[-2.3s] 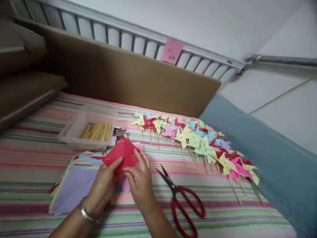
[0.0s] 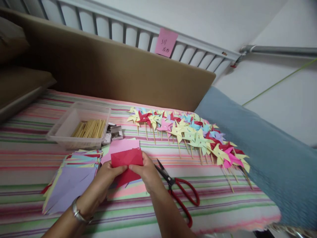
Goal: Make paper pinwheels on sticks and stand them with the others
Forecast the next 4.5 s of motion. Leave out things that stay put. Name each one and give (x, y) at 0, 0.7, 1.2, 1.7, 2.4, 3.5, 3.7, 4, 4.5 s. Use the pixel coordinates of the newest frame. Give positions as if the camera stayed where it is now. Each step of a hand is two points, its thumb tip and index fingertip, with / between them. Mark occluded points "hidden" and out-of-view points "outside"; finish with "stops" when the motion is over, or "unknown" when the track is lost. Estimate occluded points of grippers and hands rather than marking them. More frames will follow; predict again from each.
red paper pinwheel: (127, 165) (115, 156) (117, 157) (122, 159) (125, 161) (131, 171) (132, 164) (128, 165) (116, 156)
left hand: (129, 165)/(130, 163) (116, 155)/(112, 155) (118, 158)/(114, 160) (123, 162)/(120, 164) (126, 164)/(126, 162) (128, 167)/(127, 167) (126, 159)/(128, 160) (130, 163)/(131, 160) (117, 155)/(115, 156)
right hand: (129, 165)/(132, 152) (132, 163)/(127, 155) (125, 168)/(121, 167) (125, 166)/(126, 168) (127, 164)/(129, 167) (131, 171)/(129, 161) (133, 162)/(134, 152) (130, 161)/(133, 152) (133, 161)/(132, 149)

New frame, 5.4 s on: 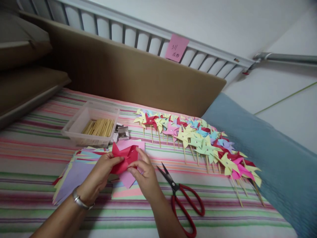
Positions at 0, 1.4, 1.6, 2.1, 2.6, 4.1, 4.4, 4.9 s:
red paper pinwheel: (125, 158) (130, 163) (130, 164) (134, 173) (138, 164) (124, 159) (128, 162) (128, 163)
left hand: (127, 158)/(123, 159) (134, 165)/(133, 163) (133, 165)/(130, 165) (134, 177)/(138, 174) (135, 160)/(133, 156) (127, 159)/(125, 160) (130, 164)/(130, 163) (131, 164)/(129, 163)
right hand: (130, 168)/(128, 168) (135, 166)/(134, 167) (137, 164)/(136, 163) (139, 174)/(133, 158) (141, 162)/(144, 152) (130, 169)/(127, 168) (132, 166)/(132, 167) (133, 166)/(133, 169)

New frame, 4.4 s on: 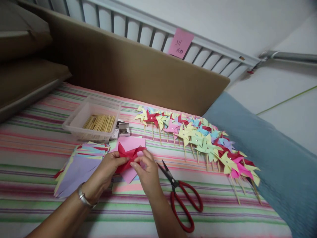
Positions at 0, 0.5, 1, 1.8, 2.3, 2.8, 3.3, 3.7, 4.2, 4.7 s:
red paper pinwheel: (129, 157) (129, 159) (131, 161) (130, 156) (114, 159) (97, 151) (57, 143) (50, 139) (60, 143) (58, 144)
left hand: (131, 159)/(131, 159) (132, 160)/(130, 159) (135, 161)/(134, 159) (131, 158)/(129, 159) (117, 158)/(116, 155) (99, 152)/(98, 148) (61, 145)/(56, 140) (53, 141)/(49, 137) (61, 142)/(65, 140) (61, 143)/(63, 139)

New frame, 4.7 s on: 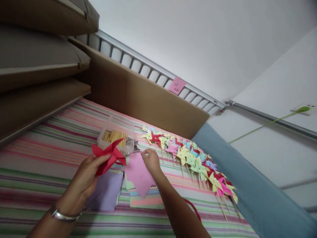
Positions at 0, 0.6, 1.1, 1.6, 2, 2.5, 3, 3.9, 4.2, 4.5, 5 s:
red paper pinwheel: (110, 155) (120, 161) (122, 161) (138, 162) (144, 165) (149, 169) (147, 168) (148, 170) stops
small metal pin: (142, 176) (142, 176) (146, 173) (150, 169) (154, 166) (141, 174) hidden hidden hidden hidden hidden
left hand: (113, 155)/(111, 152) (123, 162)/(121, 159) (125, 161)/(123, 159) (142, 161)/(139, 160) (147, 165)/(144, 165) (153, 169)/(151, 170) (153, 168)/(151, 168) (152, 171)/(150, 170) (153, 170)/(149, 172) (153, 171)/(150, 170) (156, 170)/(153, 168)
right hand: (144, 154)/(142, 155) (150, 179)/(147, 179) (147, 181)/(142, 179) (151, 175)/(147, 175) (161, 168)/(159, 168) (150, 173)/(149, 172) (149, 173)/(148, 171) (151, 172)/(151, 173) (152, 171)/(152, 173) (152, 172)/(153, 172) (153, 172)/(153, 168)

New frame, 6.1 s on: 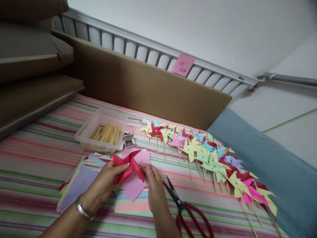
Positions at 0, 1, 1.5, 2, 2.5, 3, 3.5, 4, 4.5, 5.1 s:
red paper pinwheel: (129, 166) (127, 167) (127, 167) (130, 171) (131, 169) (97, 179) (85, 168) (89, 167) (119, 165) (134, 173)
wooden stick: hidden hidden hidden hidden hidden hidden hidden hidden (139, 165) (147, 169)
right hand: (147, 165)/(140, 166) (139, 170)/(138, 171) (139, 171)/(137, 173) (139, 170)/(138, 172) (147, 167)/(147, 166) (114, 131)/(110, 132) (98, 133)/(101, 132) (103, 130)/(103, 130) (136, 160)/(138, 159) (148, 169)/(144, 170)

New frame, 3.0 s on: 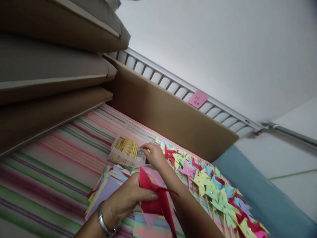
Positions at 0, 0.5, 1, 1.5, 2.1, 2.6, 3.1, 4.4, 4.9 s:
red paper pinwheel: (158, 198) (150, 185) (151, 185) (158, 186) (162, 196) stops
wooden stick: hidden hidden hidden (167, 189) (171, 194) (169, 196) stops
left hand: (162, 197)/(160, 192) (152, 184)/(156, 173) (154, 185)/(155, 179) (161, 185)/(160, 185) (164, 192)/(166, 193) (161, 188)/(165, 190) (161, 189)/(165, 190) (163, 191)/(164, 192) (164, 191)/(164, 192)
right hand: (145, 149)/(140, 149) (124, 145)/(126, 145) (130, 144)/(129, 143) (166, 184)/(164, 182) (172, 194)/(168, 194) (170, 196)/(167, 196) stops

